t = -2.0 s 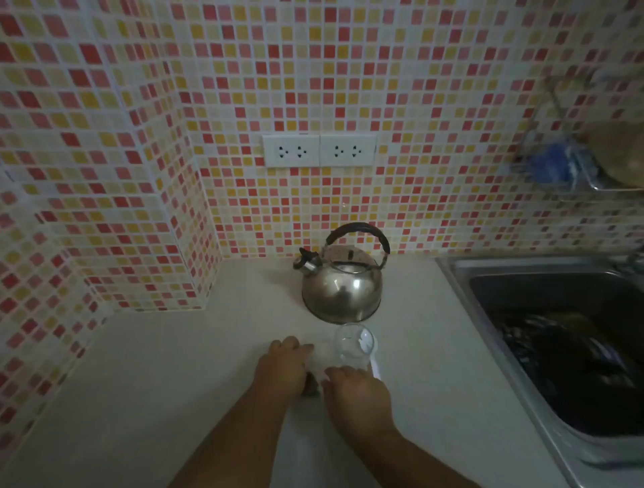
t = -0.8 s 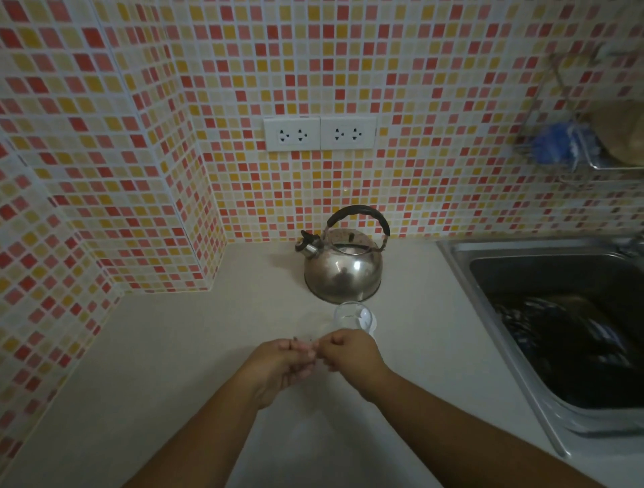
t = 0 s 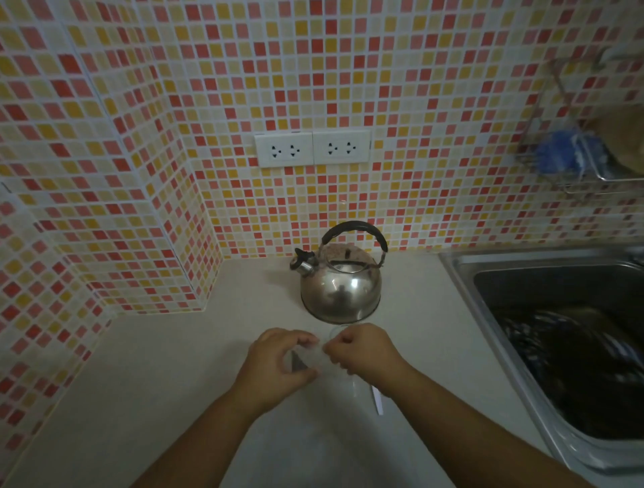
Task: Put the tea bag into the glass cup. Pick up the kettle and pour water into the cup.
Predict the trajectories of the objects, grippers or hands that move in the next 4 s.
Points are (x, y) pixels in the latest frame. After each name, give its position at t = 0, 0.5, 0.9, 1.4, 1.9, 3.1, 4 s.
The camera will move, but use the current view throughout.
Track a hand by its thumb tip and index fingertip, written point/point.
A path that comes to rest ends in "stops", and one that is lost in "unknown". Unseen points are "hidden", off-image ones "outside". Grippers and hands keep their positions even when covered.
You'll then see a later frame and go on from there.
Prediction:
small clear plastic tea packet: (309, 360) (340, 332) (354, 336) (356, 339) (351, 338) (325, 407) hidden
left hand: (318, 372)/(318, 341) (333, 340)/(347, 315) (338, 326)/(350, 315) (338, 326)/(349, 319) (342, 333)/(355, 323) (322, 397)/(312, 382) (310, 265)/(311, 254)
right hand: (328, 347)/(330, 358) (345, 356)/(347, 331) (352, 356)/(350, 329) (348, 355)/(353, 340) (348, 355)/(350, 338) (337, 405)/(351, 403) (347, 238)/(343, 222)

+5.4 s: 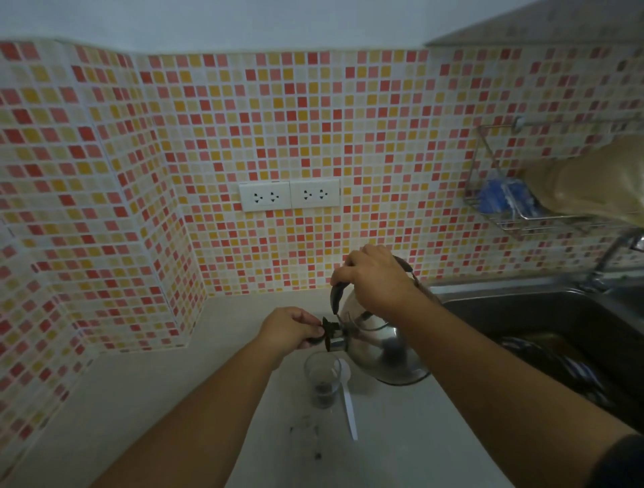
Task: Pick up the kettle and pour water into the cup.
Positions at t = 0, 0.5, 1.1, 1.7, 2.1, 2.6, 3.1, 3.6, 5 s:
stainless steel kettle with black handle: (387, 337) (388, 336) (390, 334) (391, 331) (391, 330) (389, 330) (390, 330) (382, 327) (324, 302)
left hand: (321, 331)/(319, 326) (321, 344)/(319, 338) (321, 344)/(319, 339) (321, 341)/(321, 335) (323, 340)/(322, 334) (321, 342)/(321, 335) (320, 342)/(320, 335) (314, 311)/(315, 303) (306, 295)/(280, 278)
right hand: (354, 290)/(327, 278) (344, 297)/(321, 291) (346, 295)/(318, 291) (341, 294)/(319, 289) (343, 291)/(320, 288) (341, 289)/(316, 287) (340, 290)/(315, 287) (355, 257)/(334, 252) (331, 264)/(325, 254)

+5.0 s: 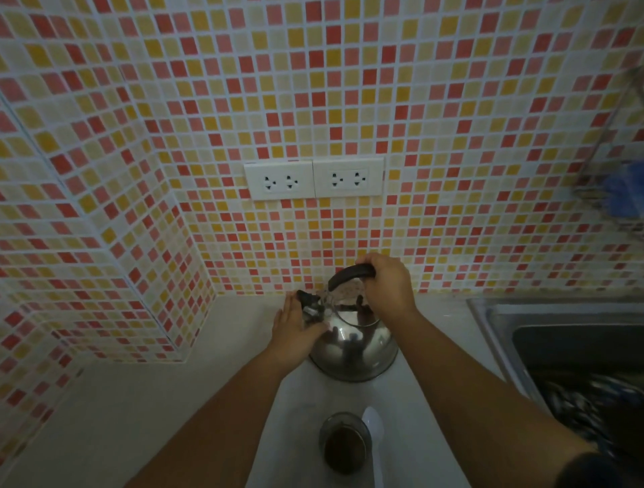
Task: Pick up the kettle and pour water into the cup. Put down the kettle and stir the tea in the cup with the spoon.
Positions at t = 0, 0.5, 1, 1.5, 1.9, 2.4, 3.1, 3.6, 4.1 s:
white plastic spoon: (376, 453) (376, 453) (379, 465) (377, 410) (347, 436) (348, 426) (350, 425) (358, 429) (363, 416)
left hand: (328, 318)/(297, 289) (327, 310)/(299, 287) (316, 342)/(319, 342) outside/(343, 397) outside/(341, 407) (350, 485)/(339, 403) (351, 486)/(338, 405) (350, 484)/(338, 405) (350, 486)/(340, 411)
right hand: (366, 277)/(357, 263) (363, 278)/(364, 252) (369, 470)/(388, 453) (382, 419)/(387, 421) (351, 433)/(337, 412) (347, 418)/(343, 423) (353, 412)/(349, 420) (362, 410)/(358, 422) (366, 400)/(363, 408)

